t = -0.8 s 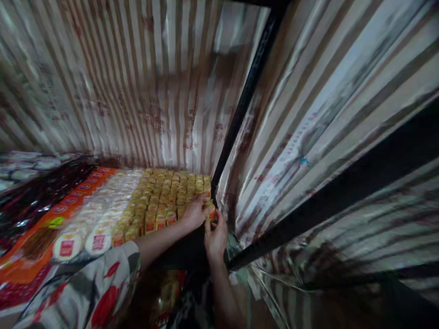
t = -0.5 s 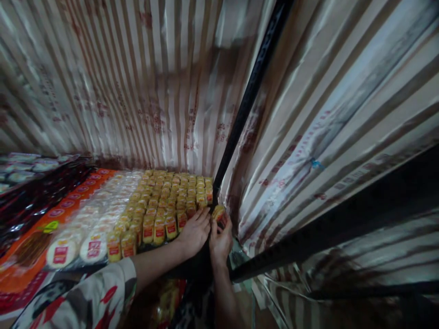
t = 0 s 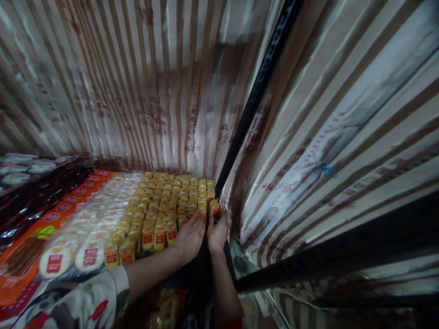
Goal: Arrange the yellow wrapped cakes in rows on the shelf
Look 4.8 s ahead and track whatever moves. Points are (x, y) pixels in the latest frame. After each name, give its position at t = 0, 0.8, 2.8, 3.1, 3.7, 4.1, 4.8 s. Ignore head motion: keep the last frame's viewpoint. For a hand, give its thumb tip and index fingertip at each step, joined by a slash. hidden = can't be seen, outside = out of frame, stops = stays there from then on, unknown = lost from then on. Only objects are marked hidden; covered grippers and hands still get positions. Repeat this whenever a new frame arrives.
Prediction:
yellow wrapped cake: (218, 213) (212, 203) stops
yellow wrapped cake: hidden hidden hidden (120, 318) (151, 299) (181, 270) (216, 219)
left hand: (202, 237)/(204, 223) (202, 235)/(205, 222) (120, 319)/(122, 310) (109, 319)/(117, 317) (144, 304)/(150, 291) (176, 272)/(180, 264) (210, 224)/(209, 218)

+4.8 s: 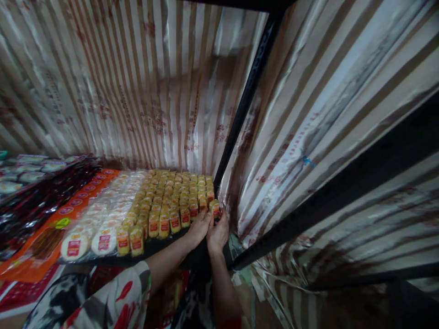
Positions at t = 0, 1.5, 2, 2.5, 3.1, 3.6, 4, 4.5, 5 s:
yellow wrapped cake: (215, 209) (210, 202) stops
yellow wrapped cake: hidden hidden hidden hidden (138, 287) (150, 287) (169, 273) (179, 270) (196, 253)
right hand: (214, 215)/(221, 209) (175, 255)/(175, 244) (136, 286)/(137, 283) (141, 306)/(137, 305) (150, 290)/(149, 279) (154, 291)/(155, 282) (174, 272)/(178, 265) (191, 269)/(189, 268) (200, 258)/(197, 255)

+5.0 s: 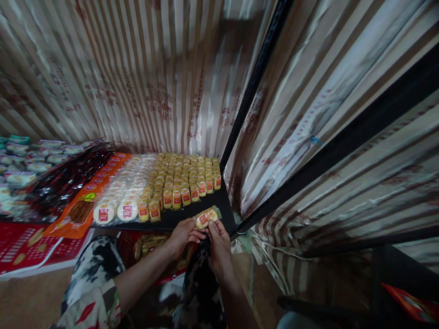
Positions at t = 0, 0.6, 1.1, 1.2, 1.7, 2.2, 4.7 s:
yellow wrapped cake: (207, 218) (223, 195) (220, 187) stops
left hand: (199, 215)/(202, 224) (215, 202)/(219, 200) (219, 192)/(221, 188) (219, 191)/(220, 188) (218, 193)/(221, 189) (210, 216)/(213, 210) (160, 251)/(161, 252)
right hand: (211, 221)/(208, 220) (225, 195)/(226, 192) (221, 188)/(223, 183) (221, 189)/(222, 183) (220, 189)/(223, 183) (217, 194)/(225, 186) (157, 246)/(155, 246)

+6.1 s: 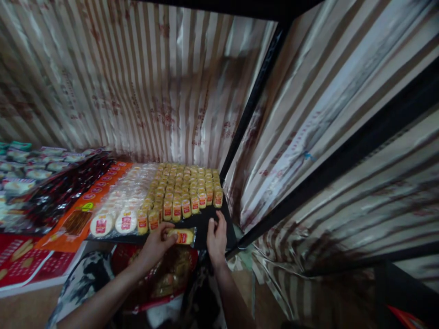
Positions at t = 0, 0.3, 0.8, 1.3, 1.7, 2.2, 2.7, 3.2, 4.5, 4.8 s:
yellow wrapped cake: (180, 237) (196, 204) (226, 175) (225, 179) (224, 181) (224, 182) stops
left hand: (176, 234)/(173, 228) (194, 203)/(195, 197) (226, 176)/(228, 171) (226, 180)/(226, 182) unknown
right hand: (213, 220)/(217, 212) (216, 197)/(225, 193) (214, 197)/(222, 191) (214, 197)/(222, 191) (213, 197)/(222, 191) (213, 197)/(223, 192) (213, 199)/(224, 193) (219, 199)/(227, 193) (214, 199)/(220, 194) (214, 200)/(221, 194)

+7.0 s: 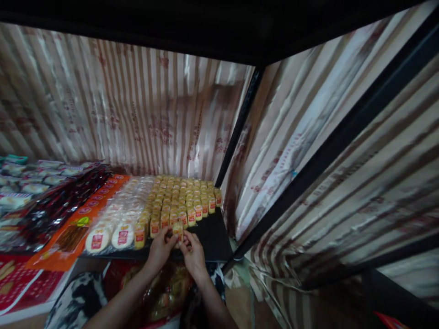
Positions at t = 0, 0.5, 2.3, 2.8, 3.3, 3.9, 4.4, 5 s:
yellow wrapped cake: (177, 230) (205, 205) hidden hidden (218, 200) stops
left hand: (176, 234)/(175, 230) (205, 201)/(203, 200) unknown
right hand: (182, 241)/(180, 233) (210, 223)/(214, 212) (206, 220)/(211, 211) (206, 222)/(208, 215) (207, 223)/(208, 217) (212, 218)/(211, 211) (159, 236)/(157, 229) (147, 247)/(144, 237)

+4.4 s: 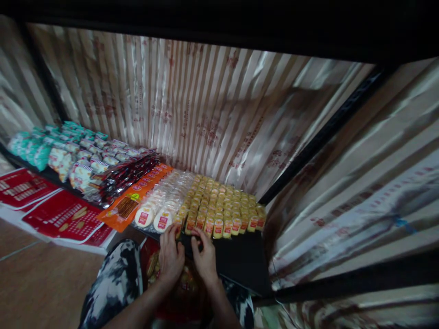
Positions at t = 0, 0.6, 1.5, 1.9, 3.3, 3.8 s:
yellow wrapped cake: (176, 228) (179, 231) (242, 225) (258, 222) (262, 225) (261, 228)
left hand: (177, 242)/(177, 225) (176, 237)/(173, 224) (244, 225)/(241, 214) (260, 224)/(261, 218) (267, 227)/(271, 227) (267, 235)/(266, 238)
right hand: (198, 237)/(196, 228) (185, 243)/(184, 231) (244, 243)/(250, 233) (241, 240)/(243, 230) (239, 238)/(240, 230) (238, 240)/(235, 234)

